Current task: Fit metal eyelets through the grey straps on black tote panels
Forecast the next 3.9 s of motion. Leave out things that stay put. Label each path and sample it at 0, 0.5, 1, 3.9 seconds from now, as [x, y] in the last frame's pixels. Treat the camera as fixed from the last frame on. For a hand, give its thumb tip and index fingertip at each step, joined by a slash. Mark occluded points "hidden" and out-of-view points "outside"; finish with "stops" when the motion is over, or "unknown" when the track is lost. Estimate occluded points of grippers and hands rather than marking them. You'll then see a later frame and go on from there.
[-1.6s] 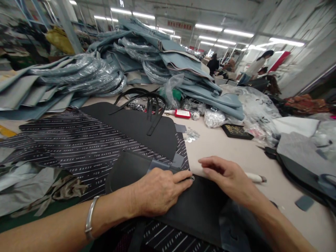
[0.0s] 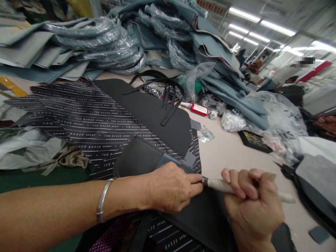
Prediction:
white-handled hand tool: [239, 189] [237, 186] [218, 170] hidden
left hand: [191, 197]/[200, 190] [191, 197]/[199, 191] [191, 196]/[197, 190] [183, 212]/[188, 168]
right hand: [264, 169]/[253, 177] [261, 165]/[252, 172] [206, 149]/[201, 160] [255, 180]/[251, 170]

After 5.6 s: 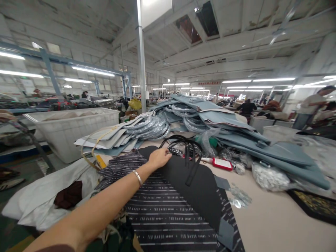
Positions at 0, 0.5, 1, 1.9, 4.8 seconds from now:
black tote panel with striped fabric and grey straps: [165, 193] [166, 198] outside outside hidden
left hand: [171, 157]/[170, 155] [168, 151]/[163, 152] [190, 186]/[179, 188] [224, 231]/[213, 211] unknown

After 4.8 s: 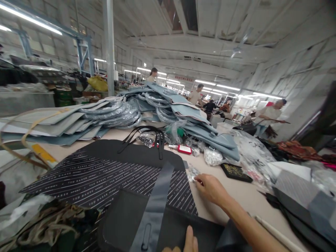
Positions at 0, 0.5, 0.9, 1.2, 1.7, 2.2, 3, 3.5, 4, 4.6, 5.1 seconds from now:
black tote panel with striped fabric and grey straps: hidden hidden hidden [179, 243] [177, 238] [177, 241] [177, 244] [179, 251] outside stops
small round metal eyelet: hidden [195, 180] [199, 186] [193, 211] [190, 219] [189, 219] [189, 220] [189, 219] [190, 220] [189, 216] [189, 217]
right hand: [198, 182]/[195, 184] [197, 181]/[196, 183] [200, 185]/[201, 190] [196, 208]/[196, 215] [194, 216]/[194, 222] [193, 215]/[193, 221] [191, 213]/[193, 221] [191, 213]/[192, 222] [192, 213]/[193, 220] stops

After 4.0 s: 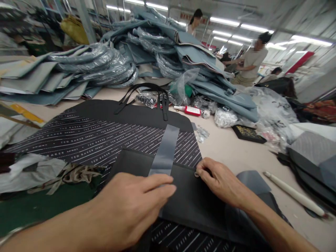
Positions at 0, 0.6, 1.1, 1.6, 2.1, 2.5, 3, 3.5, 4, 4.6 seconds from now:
black tote panel with striped fabric and grey straps: [189, 203] [191, 204] [191, 204] [191, 201] [190, 203] [189, 204] [194, 201] [195, 200] [194, 199] [192, 201]
white-handled hand tool: [294, 194] [294, 194] [294, 194] [294, 194] [294, 194] [294, 194] [306, 184] [323, 172] [218, 167] [226, 170]
left hand: [168, 197]/[181, 188] [187, 187]/[196, 180] stops
right hand: [200, 169]/[200, 175] [199, 166]/[198, 173] [199, 167]/[198, 174] [199, 171]/[198, 175] [198, 169]/[198, 175] [199, 170]/[197, 173] [267, 171]/[266, 167] [319, 166]/[330, 165] [233, 148]/[234, 155] [228, 143]/[227, 151]

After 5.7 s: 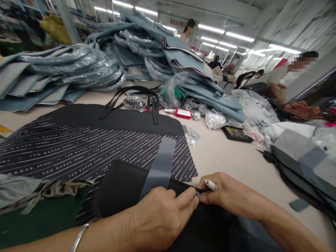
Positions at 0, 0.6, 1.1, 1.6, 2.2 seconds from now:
black tote panel with striped fabric and grey straps: [192, 223] [191, 229] [190, 230] [191, 232] [192, 233]
white-handled hand tool: [216, 189] [220, 189] [218, 190] [220, 194] [213, 199]
right hand: [203, 204]/[203, 205] [243, 164]/[240, 169] [240, 168]/[237, 171] [243, 171]/[235, 179] [217, 186]/[211, 193]

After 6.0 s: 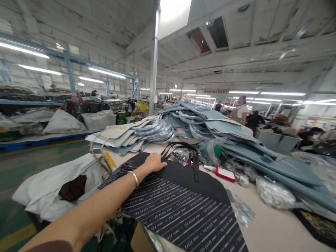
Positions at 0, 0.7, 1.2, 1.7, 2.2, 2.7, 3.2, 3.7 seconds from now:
black tote panel with striped fabric and grey straps: [171, 200] [183, 214] outside outside outside outside outside outside
left hand: [167, 164]/[163, 160] [178, 152]/[171, 155] [207, 235]/[201, 212] outside/[230, 242] outside outside outside outside

